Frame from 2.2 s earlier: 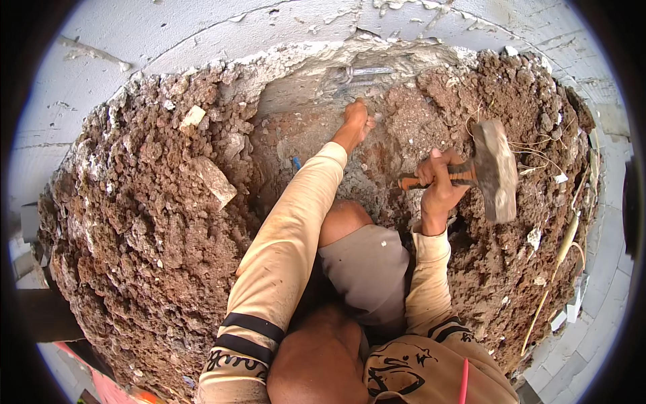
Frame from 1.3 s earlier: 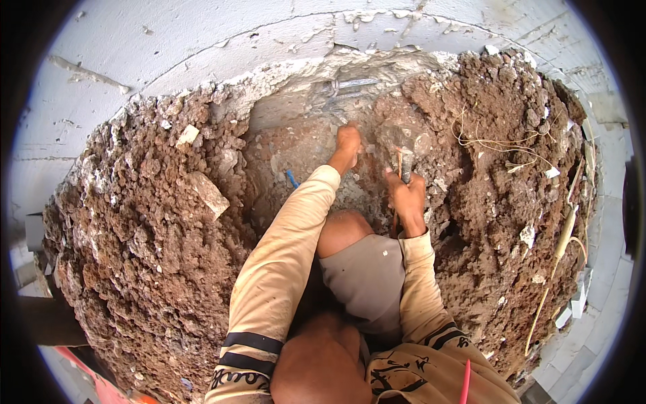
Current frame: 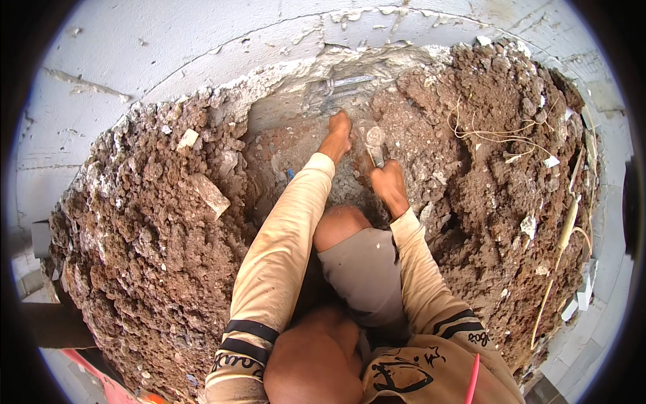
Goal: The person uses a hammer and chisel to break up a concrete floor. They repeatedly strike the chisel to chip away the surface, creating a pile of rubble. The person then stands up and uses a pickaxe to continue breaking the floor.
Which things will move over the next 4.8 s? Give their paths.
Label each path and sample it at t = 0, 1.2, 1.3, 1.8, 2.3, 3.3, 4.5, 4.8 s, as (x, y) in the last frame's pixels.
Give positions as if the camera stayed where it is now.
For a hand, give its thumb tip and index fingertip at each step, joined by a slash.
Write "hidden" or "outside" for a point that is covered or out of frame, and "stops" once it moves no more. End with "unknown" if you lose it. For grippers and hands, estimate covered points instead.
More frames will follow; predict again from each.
sledge hammer with orange and black handle: (376, 154) (381, 138) (430, 135) (466, 135) (517, 140) (428, 141) (441, 146) (440, 145)
grey steel chisel: (344, 123) (350, 110) (357, 114) (358, 108) (359, 106) (361, 114) (343, 139) (333, 135)
left hand: (344, 109)/(347, 114) (348, 93)/(351, 95) (348, 96)/(350, 96) (349, 99)/(353, 98) (349, 97)/(351, 98) (356, 103)/(356, 106) (351, 129)/(355, 133) (344, 133)/(347, 139)
right hand: (371, 171)/(374, 171) (377, 150)/(385, 157) (405, 141)/(411, 157) (432, 136)/(441, 157) (475, 119)/(470, 150) (405, 149)/(413, 162) (422, 151)/(428, 171) (422, 151)/(423, 174)

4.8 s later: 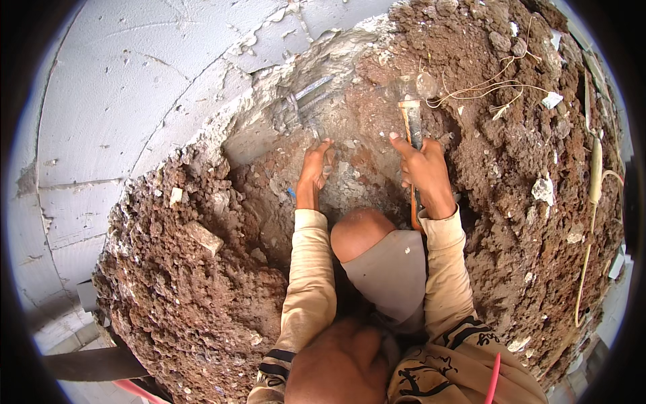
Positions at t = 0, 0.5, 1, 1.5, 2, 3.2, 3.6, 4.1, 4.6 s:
sledge hammer with orange and black handle: (413, 123) (415, 123) (410, 125) (424, 136) (408, 129) (366, 122) (382, 123) (399, 128) (415, 130)
grey steel chisel: (318, 144) (329, 150) (335, 148) (339, 130) (344, 117) (332, 94) (333, 90) (328, 97) (318, 103)
left hand: (328, 140)/(334, 144) (335, 141)/(339, 147) (335, 136)/(340, 139) (332, 113)/(337, 118) (336, 107)/(342, 109) (325, 86)/(331, 89) (321, 87)/(328, 89) (317, 92)/(318, 97) (307, 95)/(310, 100)
right hand: (395, 137)/(404, 162) (394, 136)/(405, 160) (391, 137)/(400, 159) (385, 139)/(402, 159) (369, 136)/(381, 159) (363, 137)/(373, 142) (361, 138)/(374, 150) (373, 140)/(384, 157) (391, 147)/(401, 169)

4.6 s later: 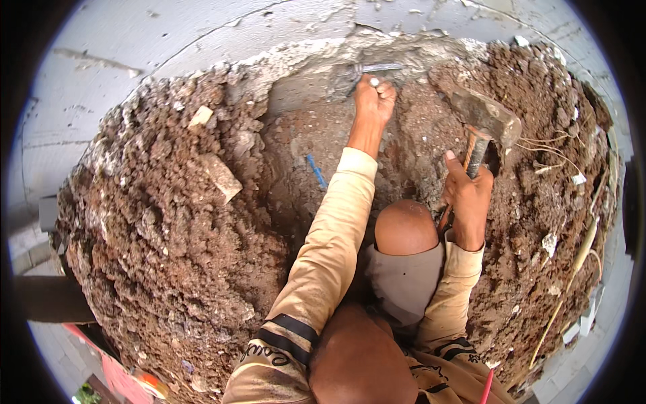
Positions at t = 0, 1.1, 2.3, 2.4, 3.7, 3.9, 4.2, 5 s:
sledge hammer with orange and black handle: (475, 150) (480, 154) (440, 150) (411, 141) (467, 172) (398, 139) (418, 134) (439, 142)
grey steel chisel: (373, 85) (384, 137) (381, 103) (378, 104) (376, 103) (363, 100) (379, 96) (361, 122)
left hand: (365, 73)/(367, 79) (384, 118)/(389, 125) (368, 90)/(373, 93) (371, 90)/(376, 93) (370, 92)/(371, 97) (364, 83)/(367, 88) (373, 84)/(378, 87) (369, 116)/(371, 121)
right hand: (448, 155)/(451, 179) (458, 157)/(457, 177) (412, 151)/(416, 164) (402, 154)/(407, 159) (430, 144)/(434, 163) (393, 149)/(403, 155) (396, 143)/(404, 150) (422, 152)/(425, 166)

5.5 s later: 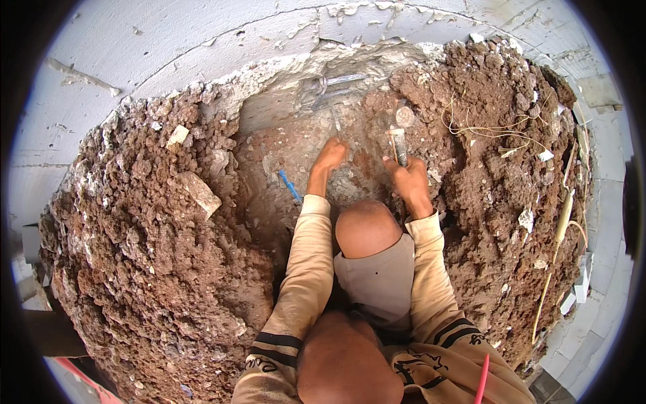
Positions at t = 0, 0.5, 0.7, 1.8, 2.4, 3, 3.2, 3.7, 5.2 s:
sledge hammer with orange and black handle: (400, 145) (413, 142) (434, 146) (398, 143) (393, 143) (390, 144) (390, 145) (392, 142) (397, 146)
grey steel chisel: (337, 133) (341, 114) (349, 105) (348, 117) (337, 135) (337, 137) (338, 135) (344, 127) (335, 138)
left hand: (345, 141)/(344, 147) (328, 100)/(334, 106) (335, 95)/(339, 98) (347, 107)/(348, 111) (348, 139)/(353, 145) (348, 130)/(351, 135) (348, 125)/(349, 134) (348, 118)/(351, 125) (347, 136)/(350, 142)
right hand: (386, 159)/(391, 172) (392, 145)/(399, 162) (385, 128)/(397, 149) (385, 156)/(394, 167) (383, 158)/(388, 168) (383, 158)/(393, 166) (384, 160)/(394, 168) (379, 154)/(387, 163) (387, 159)/(392, 172)

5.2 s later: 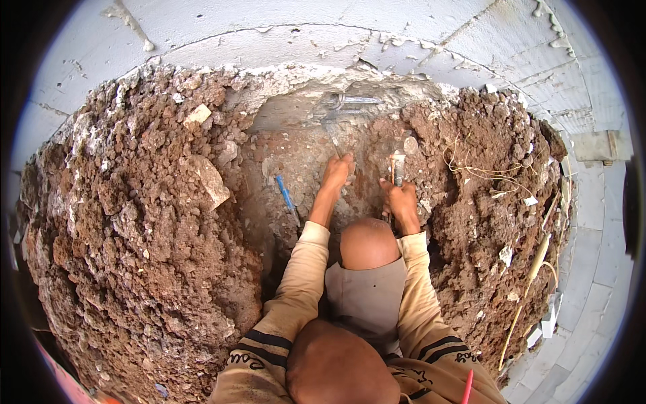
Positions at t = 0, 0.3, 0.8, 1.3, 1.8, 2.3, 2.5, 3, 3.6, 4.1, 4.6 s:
sledge hammer with orange and black handle: (397, 170) (392, 167) (388, 167) (385, 167) (382, 169) (386, 167) (384, 166) (387, 166) (396, 164) (430, 154) (427, 143)
grey steel chisel: (338, 151) (340, 149) (351, 156) (336, 147) (337, 143) (338, 143) (335, 143) (345, 145) (363, 160) (383, 133) (388, 116)
left hand: (350, 152)/(352, 158) (351, 153)/(353, 160) (354, 158)/(359, 160) (341, 145)/(351, 148) (345, 139)/(352, 151) (333, 138)/(343, 148) (331, 137)/(341, 149) (342, 140)/(350, 150) (350, 142)/(363, 149) (369, 117)/(377, 121) (380, 106)/(386, 108)
right hand: (385, 180)/(388, 193) (381, 180)/(386, 192) (377, 180)/(381, 190) (377, 181)/(383, 192) (377, 182)/(385, 189) (378, 182)/(384, 188) (379, 181)/(385, 187) (380, 182)/(388, 188) (386, 175)/(390, 185) (428, 155)/(414, 169) (434, 140)/(419, 164)

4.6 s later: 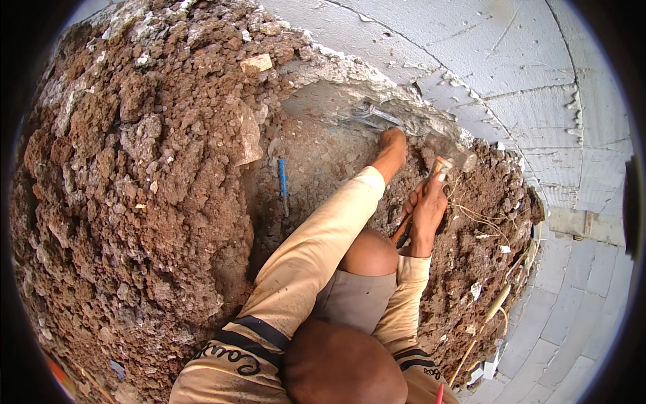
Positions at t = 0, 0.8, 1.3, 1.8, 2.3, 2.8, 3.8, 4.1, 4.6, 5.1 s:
sledge hammer with orange and black handle: (436, 176) (419, 174) (450, 199) (390, 197) (387, 196) (465, 216) (501, 217) (408, 183) stops
grey steel chisel: (398, 140) (396, 145) (376, 156) (365, 158) (371, 159) (387, 143) (384, 151) (391, 153) (392, 150) (389, 147)
left hand: (393, 129)/(399, 133) (395, 135)/(398, 140) (375, 144)/(376, 148) (368, 145)/(368, 148) (372, 146)/(371, 149) (386, 132)/(386, 135) (385, 136)/(384, 138) (392, 132)/(393, 134) (390, 132)/(392, 136) (387, 129)/(392, 132)
right hand: (444, 175)/(422, 192) (432, 175)/(418, 193) (466, 203)/(431, 202) (402, 193)/(380, 210) (390, 190)/(372, 213) (479, 230)/(441, 213) (512, 239)/(478, 211) (418, 177)/(398, 191) (424, 184)/(400, 199) (428, 182)/(405, 195)

